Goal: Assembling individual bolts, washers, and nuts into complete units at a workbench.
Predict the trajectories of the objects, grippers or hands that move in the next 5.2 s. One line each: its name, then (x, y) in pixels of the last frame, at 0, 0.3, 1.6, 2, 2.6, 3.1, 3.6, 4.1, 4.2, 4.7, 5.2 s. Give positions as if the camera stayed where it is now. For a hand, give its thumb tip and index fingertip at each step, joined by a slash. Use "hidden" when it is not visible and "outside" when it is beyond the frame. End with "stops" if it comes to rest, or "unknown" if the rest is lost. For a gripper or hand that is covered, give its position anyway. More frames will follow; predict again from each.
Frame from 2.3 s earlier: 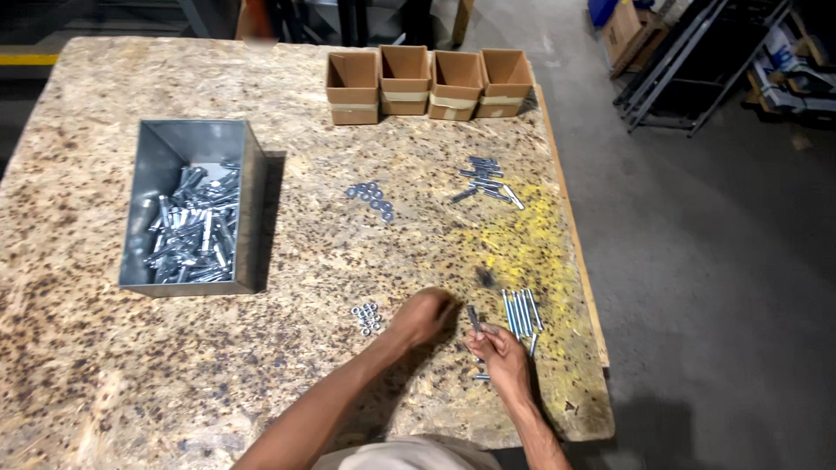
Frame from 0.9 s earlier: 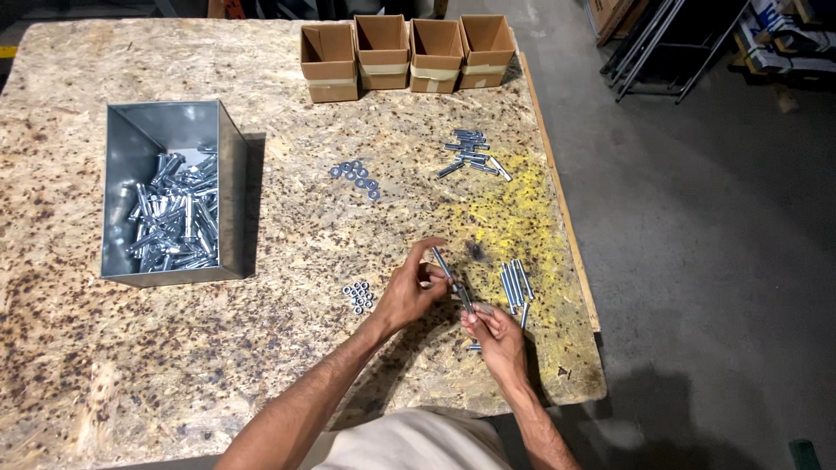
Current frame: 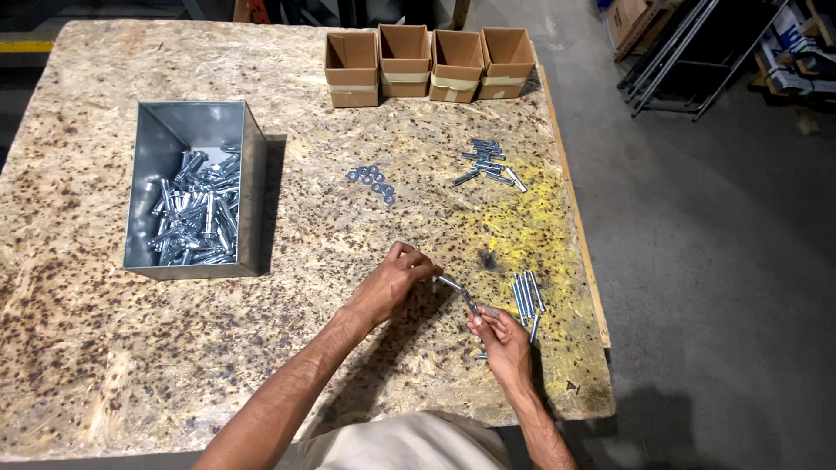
metal anchor sleeve: (470, 303) (465, 304) (453, 300) (447, 297) (457, 296) (462, 294) (463, 295) (454, 302) (471, 307) (487, 294) (475, 292)
left hand: (420, 286)/(438, 276) (415, 280)/(438, 274) (441, 290)/(458, 256) (436, 284)/(440, 248) (440, 292)/(448, 267) (442, 291)/(449, 262) (442, 291)/(447, 265) (425, 270)/(432, 265) (418, 265)/(425, 258) (429, 275)/(435, 265) (449, 302)/(453, 293)
right hand: (477, 323)/(478, 307) (472, 323)/(473, 306) (458, 323)/(462, 299) (455, 324)/(463, 294) (471, 315)/(475, 297) (471, 313)/(482, 292) (473, 313)/(480, 295) (465, 322)/(465, 314) (475, 322)/(471, 313) (488, 300)/(484, 295) (468, 301)/(467, 294)

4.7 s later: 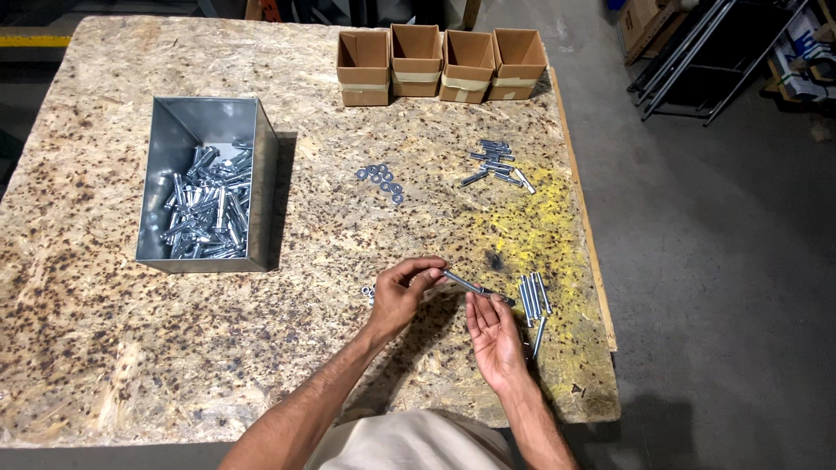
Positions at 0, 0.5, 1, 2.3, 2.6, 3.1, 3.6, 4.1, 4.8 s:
metal anchor sleeve: (494, 294) (482, 292) (453, 299) (455, 310) (454, 305) (451, 304) (449, 295) (439, 284) (452, 288)
long steel bolt: (461, 281) (468, 293) (453, 296) (453, 304) (451, 301) (450, 300) (447, 291) (438, 281) (451, 284)
flat steel washer: (398, 198) (398, 198) (398, 198) hidden hidden hidden (395, 199) (431, 264) (449, 274)
left hand: (437, 273)/(443, 264) (456, 301)/(460, 292) (461, 324)/(458, 274) (389, 207)/(390, 200) (400, 199)/(386, 193) (391, 201)/(387, 198) (402, 209)/(401, 207) (424, 267)/(433, 259) (383, 288)/(386, 286)
right hand: (495, 300)/(491, 295) (475, 300)/(473, 294) (453, 321)/(449, 304) (457, 332)/(458, 316) (457, 330)/(459, 312) (453, 328)/(456, 310) (451, 320)/(450, 305) (443, 306)/(447, 289) (453, 310)/(458, 289)

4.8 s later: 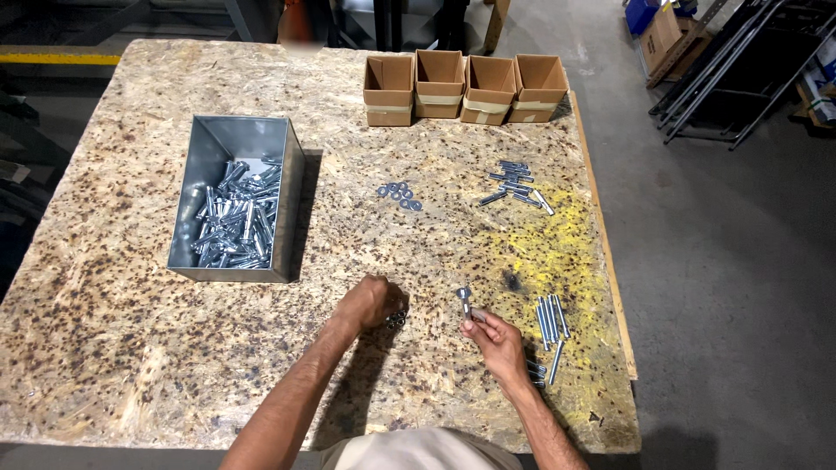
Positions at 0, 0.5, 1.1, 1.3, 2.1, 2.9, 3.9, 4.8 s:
flat steel washer: (464, 292) (458, 296) (455, 297) (453, 297) (450, 302) (449, 301) hidden (435, 288)
small hex nut: hidden hidden (451, 292) (450, 293) (446, 298) (447, 296) hidden (431, 284)
left hand: (397, 303)/(400, 301) (399, 297)/(402, 294) (449, 293)/(452, 288) (447, 294)/(450, 290) (439, 302)/(451, 296) (433, 292)/(450, 286) (437, 297)/(447, 300) (430, 287)/(435, 279)
right hand: (467, 329)/(472, 308) (464, 331)/(468, 310) (462, 330)/(467, 311) (461, 330)/(465, 312) (463, 330)/(466, 315) (464, 329)/(466, 315) (461, 329)/(461, 315) (469, 309)/(478, 292)

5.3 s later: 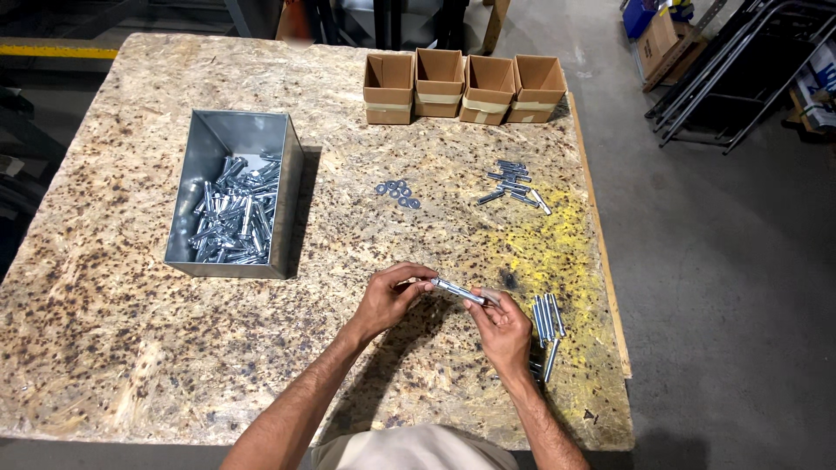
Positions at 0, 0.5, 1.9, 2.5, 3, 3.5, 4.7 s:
metal anchor sleeve: (491, 197) (491, 197) (491, 197) (491, 197) (491, 197) (491, 197) (430, 271)
left hand: (432, 285)/(436, 276) (436, 285)/(440, 277) (250, 220)/(236, 216) (263, 242)/(265, 224) (334, 207)/(342, 189) (472, 210)/(481, 201) (430, 288)/(429, 270)
right hand: (469, 306)/(477, 291) (473, 309)/(477, 297) (469, 322)/(467, 302) (465, 328)/(463, 310) (484, 316)/(480, 301) (504, 305)/(501, 292) (528, 319)/(542, 308)

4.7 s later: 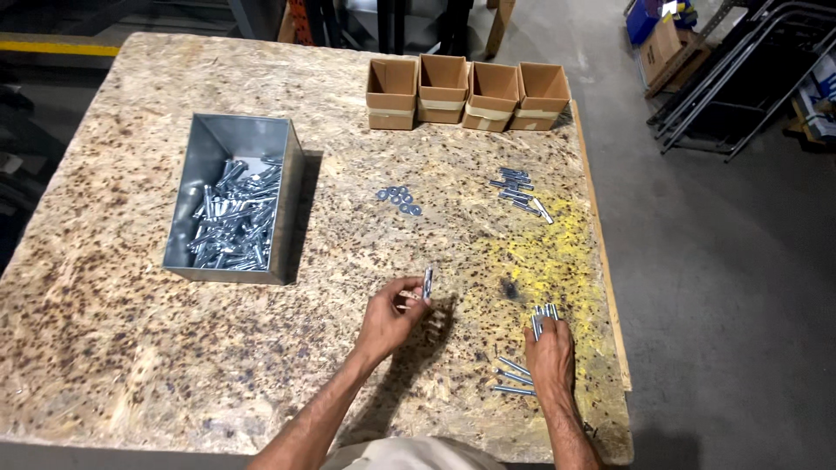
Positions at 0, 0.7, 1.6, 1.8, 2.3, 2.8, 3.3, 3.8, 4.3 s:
metal anchor sleeve: (427, 285) (429, 298) (436, 298) (437, 297) (436, 297) (436, 289) (441, 286) (445, 289) (452, 300)
long steel bolt: hidden hidden hidden (515, 322) (486, 314) (468, 318) (452, 322) (450, 315) (452, 305)
left hand: (426, 302)/(426, 283) (430, 318)/(427, 298) (434, 318)/(430, 298) (435, 320)/(432, 299) (434, 318)/(431, 299) (440, 307)/(435, 290) (446, 307)/(439, 288) (448, 311)/(441, 291) (448, 322)/(448, 305)
right hand: (526, 332)/(540, 321) (526, 327)/(533, 318) (525, 331)/(528, 319) (517, 326)/(524, 311) (508, 314)/(509, 301) (486, 336)/(484, 326) (460, 344)/(459, 335) (453, 342)/(455, 322) (453, 339)/(456, 319)

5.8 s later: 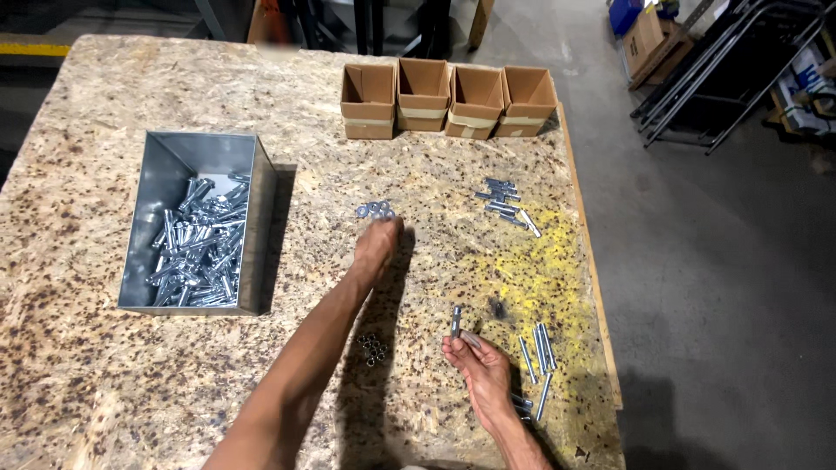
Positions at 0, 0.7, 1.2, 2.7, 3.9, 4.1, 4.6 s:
metal anchor sleeve: (456, 322) (454, 336) (456, 343) (439, 346) stops
long steel bolt: (456, 320) (454, 334) (456, 340) (437, 343) (434, 341) (440, 344) (432, 341)
flat steel washer: hidden (456, 326) (456, 327) (434, 334) (426, 330) stops
small hex nut: hidden hidden hidden (432, 342) (423, 327) (421, 329) (414, 336)
left hand: (396, 239)/(399, 230) (433, 340)/(449, 328) (372, 338)/(387, 342) (424, 345)/(428, 338) (402, 345)/(426, 337) (406, 351)/(425, 350) (413, 338)/(413, 334)
right hand: (456, 348)/(455, 335) (452, 362)/(456, 341) stops

